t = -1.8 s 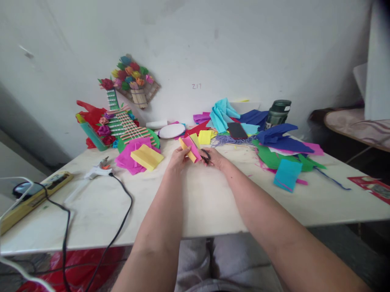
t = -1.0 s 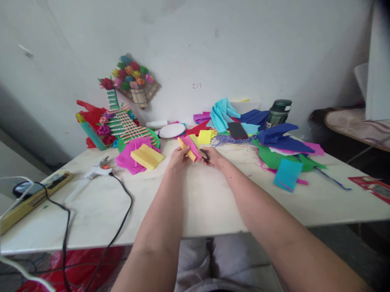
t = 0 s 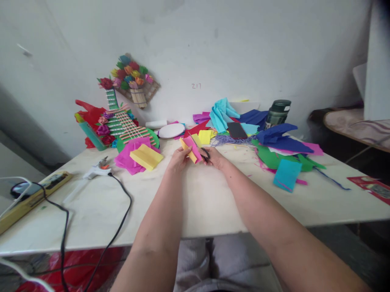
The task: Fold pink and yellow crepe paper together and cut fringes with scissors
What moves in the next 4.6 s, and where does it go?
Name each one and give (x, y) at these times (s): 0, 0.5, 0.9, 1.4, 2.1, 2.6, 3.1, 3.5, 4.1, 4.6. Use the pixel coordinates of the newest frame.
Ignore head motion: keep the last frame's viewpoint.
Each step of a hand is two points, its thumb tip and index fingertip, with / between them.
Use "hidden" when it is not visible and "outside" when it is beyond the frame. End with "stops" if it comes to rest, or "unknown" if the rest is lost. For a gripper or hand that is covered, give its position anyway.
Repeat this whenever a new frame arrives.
pink and yellow crepe paper stack: (191, 149) (192, 150) (193, 150) (193, 151) (194, 150) (192, 150) (193, 150) (193, 150) (187, 147) (179, 144)
black-handled scissors: (203, 153) (203, 153) (204, 153) (204, 152) (204, 152) (203, 152) (203, 150) (204, 150) (203, 151) (208, 147)
left hand: (193, 148)/(193, 146) (193, 148)/(193, 146) (194, 148)/(195, 147) (194, 149)/(194, 147) (194, 149)/(195, 147) (193, 149)/(193, 147) (194, 149)/(195, 148) (194, 149)/(195, 148) (189, 145)/(189, 145) (180, 142)/(179, 143)
right hand: (196, 151)/(201, 156) (197, 148)/(200, 156) (196, 149)/(200, 155) (197, 148)/(200, 155) (198, 148)/(200, 155) (196, 149)/(201, 154) (199, 146)/(201, 154) (196, 148)/(201, 153) (199, 147)/(199, 153) (202, 150)/(203, 148)

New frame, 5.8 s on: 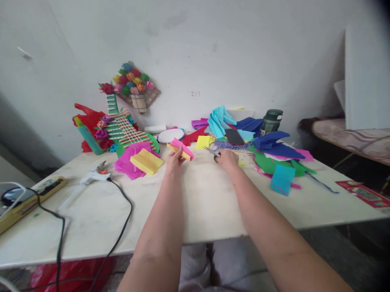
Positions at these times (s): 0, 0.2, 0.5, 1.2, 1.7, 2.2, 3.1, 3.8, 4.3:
pink and yellow crepe paper stack: (181, 149) (183, 150) (189, 151) (196, 154) (196, 155) (195, 154) (198, 156) stops
black-handled scissors: (216, 155) (216, 156) (218, 160) (229, 159) stops
left hand: (182, 148)/(181, 148) (184, 148)/(184, 148) (189, 150)/(190, 150) (197, 152)/(197, 153) (197, 153)/(195, 152) (192, 153)/(192, 153) stops
right hand: (217, 157)/(218, 155) (218, 159)/(220, 157) (212, 153)/(213, 152) (199, 152)/(201, 158) (202, 151)/(203, 156) (206, 149)/(207, 155) (206, 149)/(209, 154) (206, 148)/(209, 152) (207, 148)/(210, 156)

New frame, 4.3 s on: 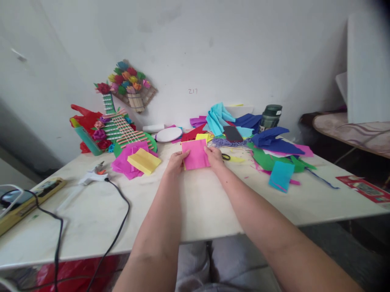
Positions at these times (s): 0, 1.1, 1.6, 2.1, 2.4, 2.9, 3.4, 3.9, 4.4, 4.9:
pink and yellow crepe paper stack: (196, 155) (195, 155) (196, 154) (196, 156) (195, 155) (196, 152) (200, 146) (198, 144) (194, 145) (190, 148)
left hand: (192, 151)/(192, 152) (193, 152)/(193, 154) (192, 152)/(193, 152) (192, 153)/(193, 154) (193, 154)/(194, 153) (193, 158)/(192, 157) (190, 148)/(191, 148) (193, 149)/(194, 147) (188, 146)/(191, 147) (185, 146)/(185, 146)
right hand: (205, 146)/(208, 154) (204, 148)/(205, 153) (204, 143)/(202, 148) (199, 153)/(200, 154) (198, 153)/(200, 154) (200, 150)/(201, 151) (203, 145)/(204, 147) (201, 145)/(201, 147) (193, 154)/(195, 153) (200, 148)/(199, 151)

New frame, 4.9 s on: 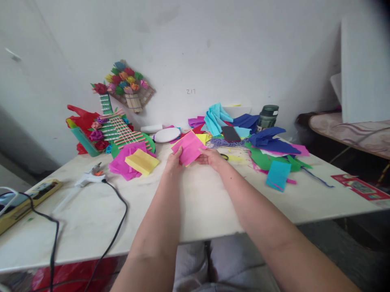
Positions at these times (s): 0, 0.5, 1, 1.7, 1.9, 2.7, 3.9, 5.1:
pink and yellow crepe paper stack: (188, 148) (195, 158) (194, 157) (194, 157) (194, 155) (195, 148) (184, 150) (184, 151)
black-handled scissors: (224, 157) (224, 157) (224, 157) (224, 157) (224, 157) (224, 157) (214, 155) hidden
left hand: (183, 146)/(183, 146) (190, 153)/(192, 153) (189, 150)/(189, 151) (188, 153)/(187, 156) (188, 152)/(186, 156) (182, 146)/(183, 146) stops
right hand: (198, 149)/(197, 152) (198, 152)/(199, 152) (197, 153)/(199, 153) (201, 148)/(202, 149) (203, 147)/(203, 148) (204, 144)/(204, 145) (216, 151)/(215, 150) unknown

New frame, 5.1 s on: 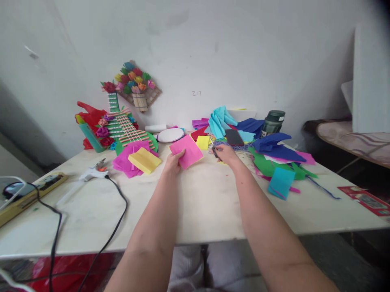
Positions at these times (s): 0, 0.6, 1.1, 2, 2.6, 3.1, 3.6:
pink and yellow crepe paper stack: (186, 152) (188, 152) (188, 153) (195, 155) (194, 155) (194, 156) (189, 154)
black-handled scissors: hidden (204, 154) (205, 156) (211, 149) (209, 149) stops
left hand: (186, 150)/(184, 148) (187, 150)/(185, 148) (187, 151)/(186, 149) (191, 154)/(191, 154) (191, 152)/(192, 152) (193, 152)/(193, 151) (189, 150)/(188, 150)

